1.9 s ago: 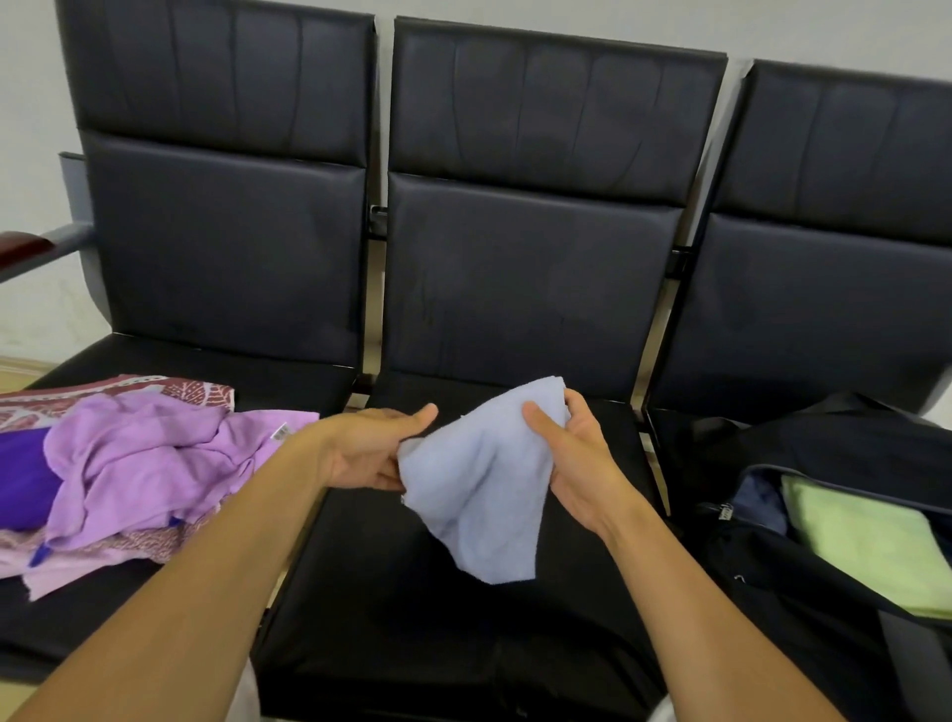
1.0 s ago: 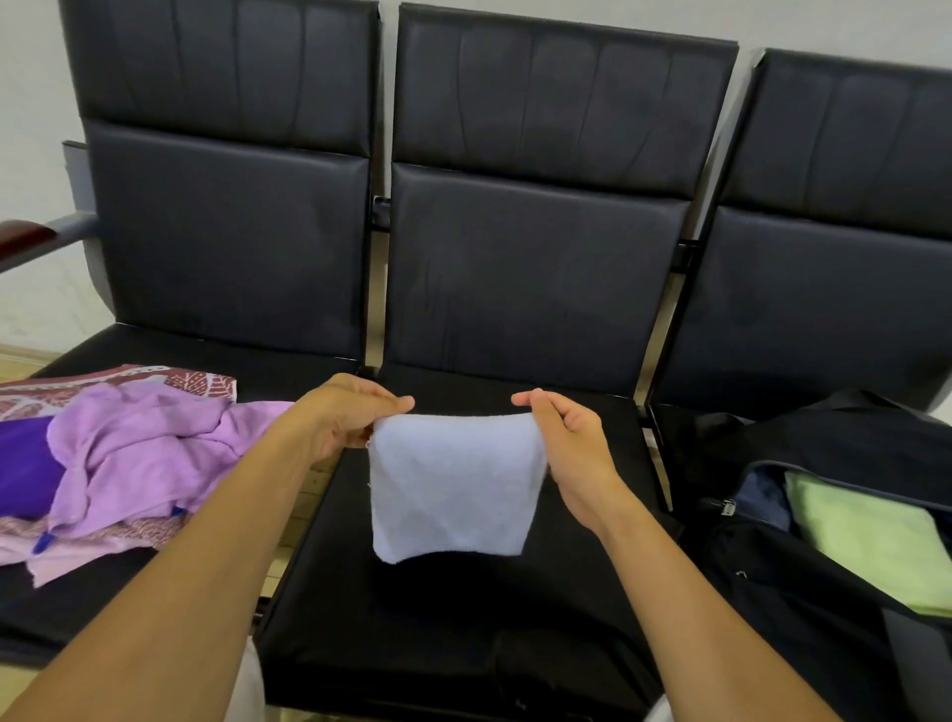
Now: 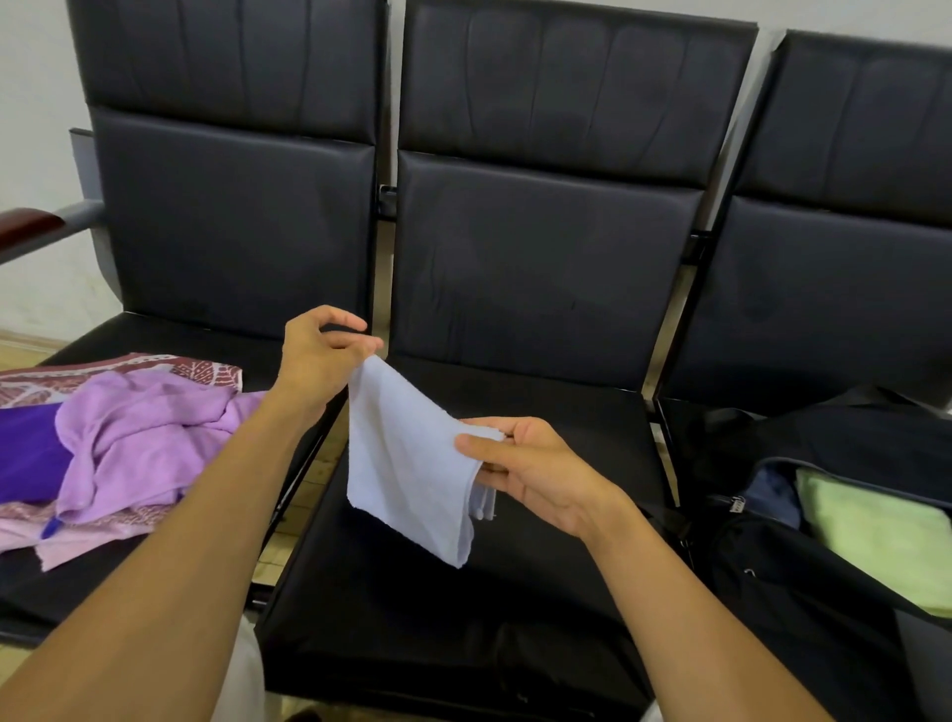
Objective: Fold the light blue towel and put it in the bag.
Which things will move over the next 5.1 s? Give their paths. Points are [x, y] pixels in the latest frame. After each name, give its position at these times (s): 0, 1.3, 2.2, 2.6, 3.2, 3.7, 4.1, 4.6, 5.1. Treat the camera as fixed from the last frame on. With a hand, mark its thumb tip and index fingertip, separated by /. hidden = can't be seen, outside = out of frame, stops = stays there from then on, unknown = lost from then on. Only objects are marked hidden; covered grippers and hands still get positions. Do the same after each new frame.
light blue towel: [416, 462] [443, 459] [469, 437] [493, 446] [530, 425] [804, 460] [948, 501] [915, 533] [894, 527]
left hand: [374, 346]/[366, 325] [392, 406]/[400, 382] [426, 332]/[433, 337] [457, 390]/[454, 395] [472, 363]/[475, 346] [711, 389]/[733, 387] [858, 430]/[862, 446] [837, 503]/[828, 487] [896, 570]/[838, 470]
right hand: [457, 441]/[444, 430] [487, 450]/[490, 429] [556, 373]/[553, 372] [539, 390]/[527, 418] [588, 389]/[573, 397] [845, 432]/[852, 472] outside outside [868, 533]/[895, 496]

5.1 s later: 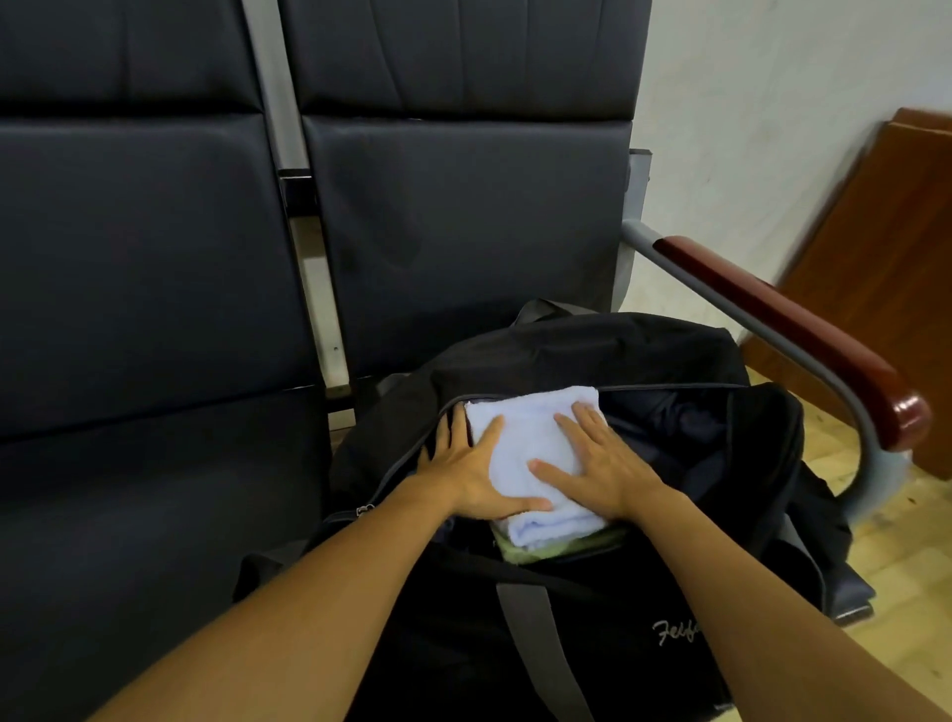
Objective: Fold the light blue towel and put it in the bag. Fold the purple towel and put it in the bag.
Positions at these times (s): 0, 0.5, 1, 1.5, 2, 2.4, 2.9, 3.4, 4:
light blue towel: [535, 459] [540, 472] [500, 491] stops
left hand: [546, 505]/[498, 408] [536, 560]/[493, 432] [371, 430]/[361, 432] outside outside outside outside unknown
right hand: [531, 467]/[560, 411] [551, 544]/[592, 434] [416, 437]/[444, 423] outside outside outside outside outside outside

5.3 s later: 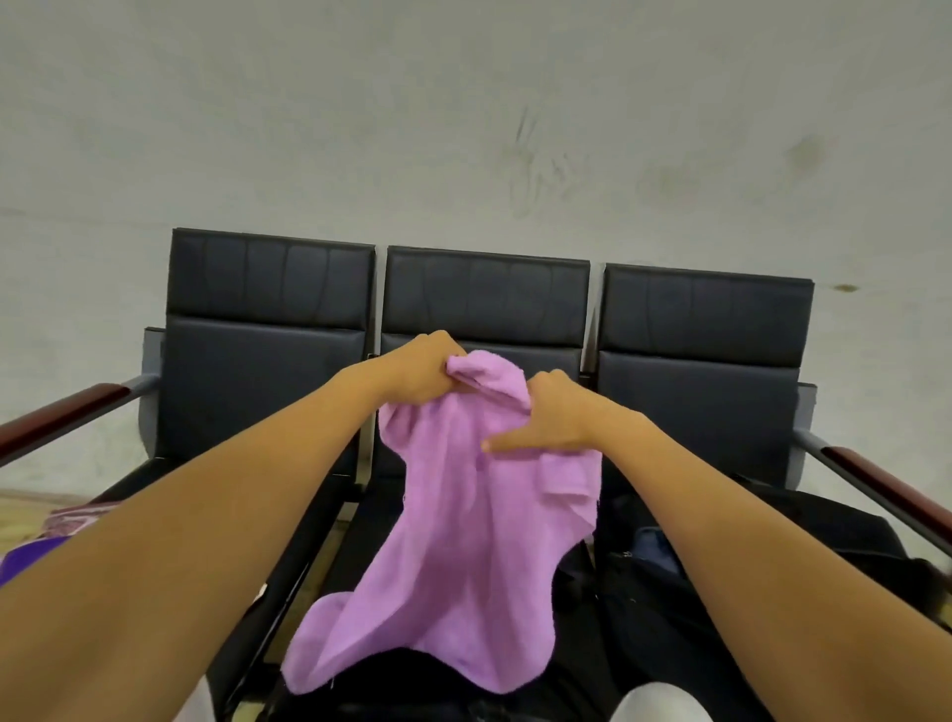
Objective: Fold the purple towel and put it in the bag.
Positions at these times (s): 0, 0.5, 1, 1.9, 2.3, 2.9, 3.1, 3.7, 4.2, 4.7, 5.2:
light purple towel: [469, 529] [457, 510] [443, 513] [457, 538] [455, 419] [452, 438] [442, 496] [434, 605] [436, 608] [434, 612] [439, 620]
left hand: [445, 379]/[454, 397] [445, 423]/[429, 424] [437, 399]/[426, 406] [398, 451]/[385, 445] [384, 310]/[387, 315] [402, 406]/[384, 408] [404, 467]/[385, 469] [402, 582]/[378, 568] [393, 525]/[376, 537] [391, 514]/[385, 517] [384, 498]/[386, 496]
right hand: [488, 440]/[537, 426] [527, 417]/[515, 415] [521, 416]/[522, 424] [533, 468]/[533, 467] [546, 321]/[540, 323] [504, 417]/[529, 415] [498, 484]/[516, 479] [478, 596]/[508, 589] [477, 551]/[498, 552] [487, 550]/[506, 561] [525, 528]/[523, 526]

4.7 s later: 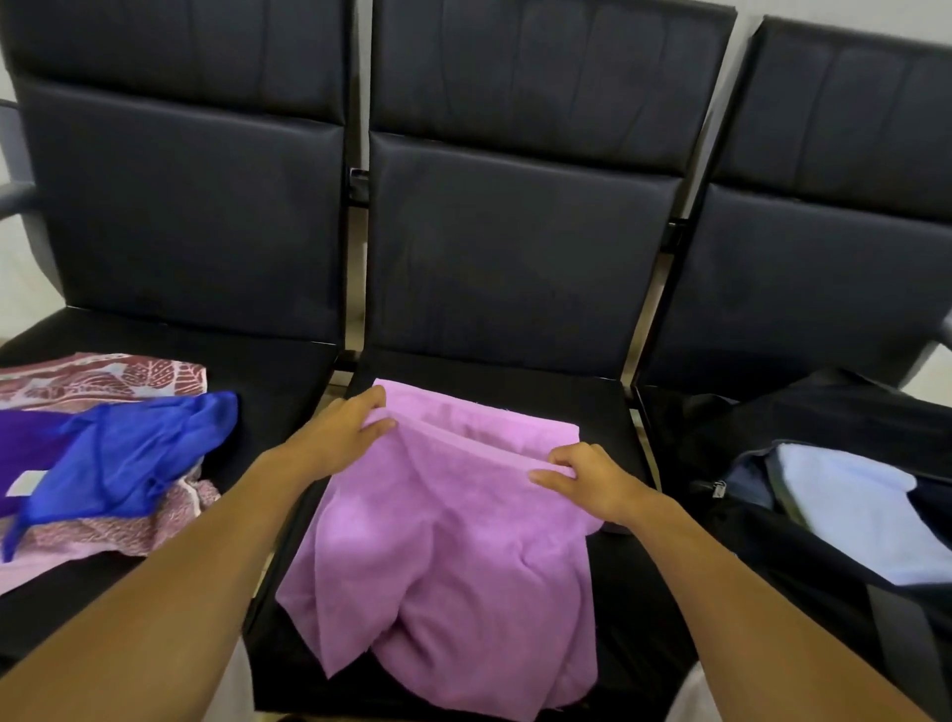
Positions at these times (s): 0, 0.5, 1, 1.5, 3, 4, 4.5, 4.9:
light purple towel: [454, 543] [458, 535] [464, 536] [458, 536] [453, 536] [460, 527] [460, 532] [461, 502]
left hand: [393, 419]/[385, 423] [382, 388]/[385, 384] [387, 396]/[391, 383] [397, 411]/[401, 386] [384, 433]/[383, 409] [358, 459]/[348, 450] [340, 449]/[335, 447] [338, 374]/[334, 369]
right hand: [531, 473]/[557, 490] [576, 437]/[570, 431] [590, 444]/[585, 433] [573, 457]/[572, 429] [553, 449]/[560, 446] [612, 431]/[608, 430] [633, 433]/[625, 436] [635, 407]/[627, 398]

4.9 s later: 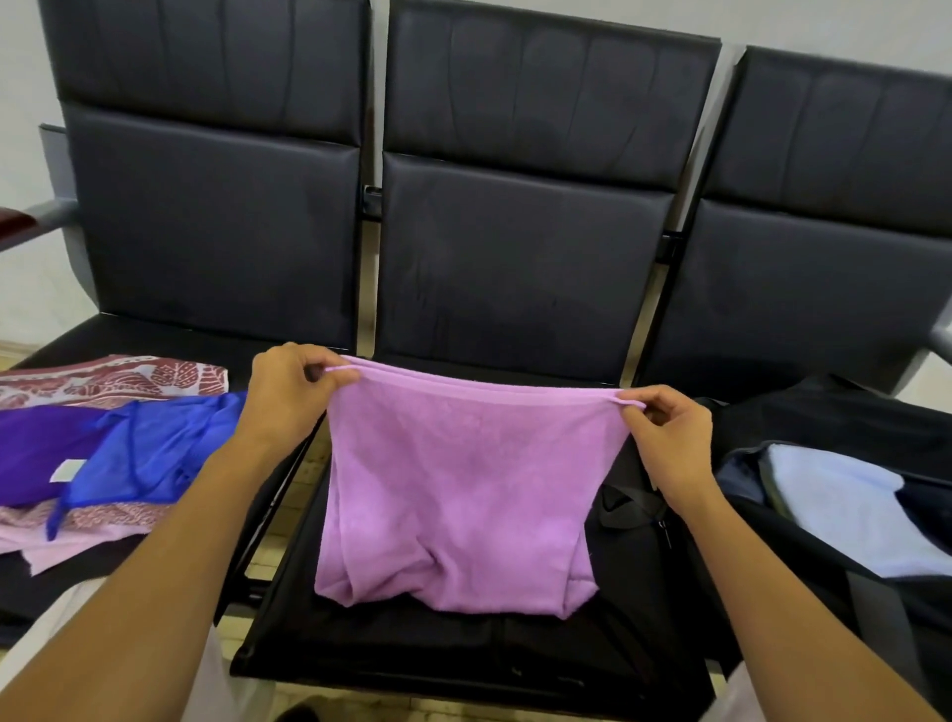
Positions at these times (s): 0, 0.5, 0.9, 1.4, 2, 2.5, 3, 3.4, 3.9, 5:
light purple towel: [464, 488] [468, 428] [475, 352] [463, 407] [469, 374] [471, 426] [464, 455] [476, 484] [471, 489] [479, 466]
left hand: [353, 369]/[350, 365] [348, 306]/[356, 305] [321, 254]/[329, 240] [304, 242]/[307, 238] [314, 262]/[316, 254] [308, 285]/[320, 283] [343, 350]/[350, 358] [451, 386]/[453, 386] [481, 399]/[486, 393] [451, 417]/[446, 419]
right hand: [627, 403]/[619, 394] [657, 357]/[653, 346] [671, 326]/[674, 308] [656, 303]/[645, 295] [657, 327]/[655, 328] [661, 350]/[666, 370] [604, 396]/[598, 391] [514, 402]/[509, 401] [487, 400]/[483, 385] [523, 377]/[516, 357]

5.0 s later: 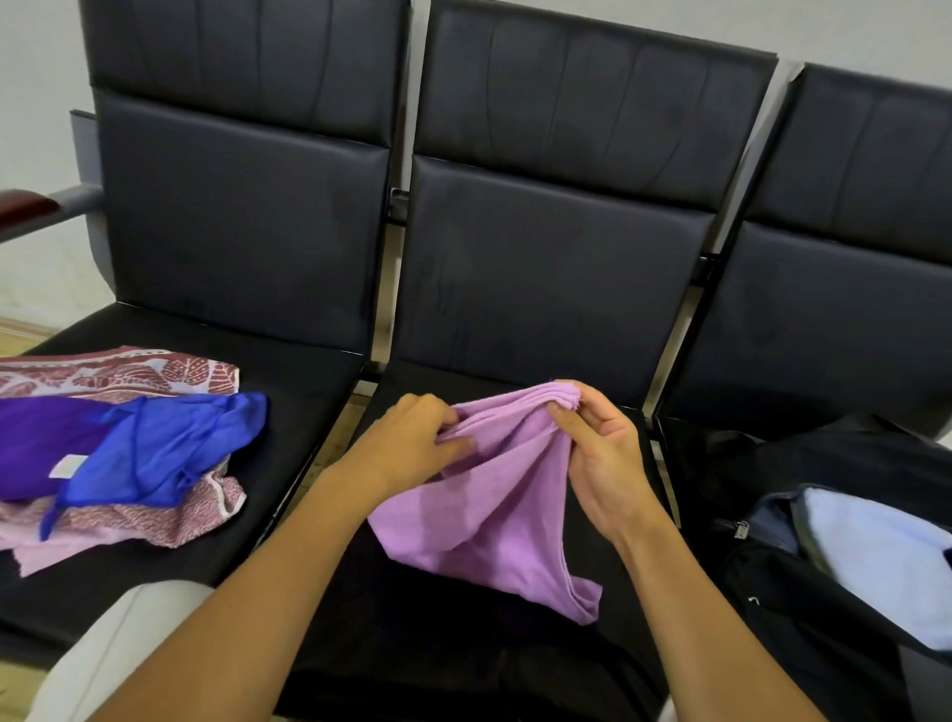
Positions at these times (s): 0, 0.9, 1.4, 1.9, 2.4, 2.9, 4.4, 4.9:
light purple towel: [498, 499] [486, 444] [495, 411] [498, 482] [473, 435] [477, 479] [432, 481] [443, 476]
left hand: [471, 441]/[464, 443] [459, 366]/[443, 355] [456, 302]/[447, 287] [447, 306]/[475, 318] [437, 315]/[464, 326] [418, 352]/[428, 353] [397, 376]/[393, 358] [393, 378]/[416, 362]
right hand: [553, 406]/[546, 383] [580, 387]/[567, 374] [606, 343]/[612, 331] [595, 343]/[593, 336] [528, 416]/[498, 424] [518, 409]/[514, 387] [512, 431]/[491, 428] [507, 423]/[486, 429]

